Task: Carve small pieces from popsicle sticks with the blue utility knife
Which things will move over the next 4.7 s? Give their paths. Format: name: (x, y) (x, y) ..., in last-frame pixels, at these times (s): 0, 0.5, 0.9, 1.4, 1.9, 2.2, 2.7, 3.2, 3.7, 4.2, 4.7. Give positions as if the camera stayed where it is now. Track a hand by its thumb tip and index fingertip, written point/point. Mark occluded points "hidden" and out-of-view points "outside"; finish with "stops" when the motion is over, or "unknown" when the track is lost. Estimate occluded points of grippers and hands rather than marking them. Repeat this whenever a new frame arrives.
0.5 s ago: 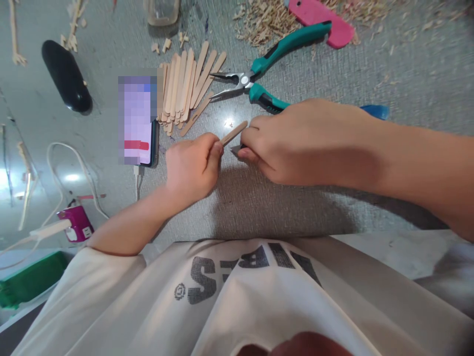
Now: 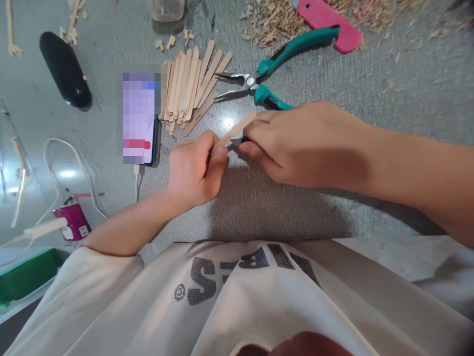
blue utility knife: (238, 142) (270, 166) (269, 175) (278, 180) (284, 184) (282, 184) (278, 185) (278, 185) (277, 173) (291, 140) (327, 103)
wooden popsicle stick: (236, 130) (223, 118) (231, 123) (232, 128) (232, 128) (231, 128) (231, 129) (232, 128) (233, 135) (258, 179) (233, 115)
left hand: (226, 144)/(212, 163) (220, 137)/(218, 165) (228, 143)/(221, 171) (229, 146)/(223, 171) (229, 148)/(228, 169) (229, 148)/(228, 169) (230, 149)/(225, 169) (229, 149)/(224, 169) (232, 150)/(230, 149) (238, 179)/(236, 184) (226, 137)/(219, 147)
right hand: (244, 146)/(250, 145) (228, 136)/(241, 161) (227, 144)/(246, 167) (231, 145)/(252, 169) (231, 147)/(252, 168) (235, 143)/(249, 169) (236, 143)/(251, 171) (237, 142)/(247, 168) (236, 127)/(242, 157) (261, 84)/(266, 127) (305, 1)/(286, 78)

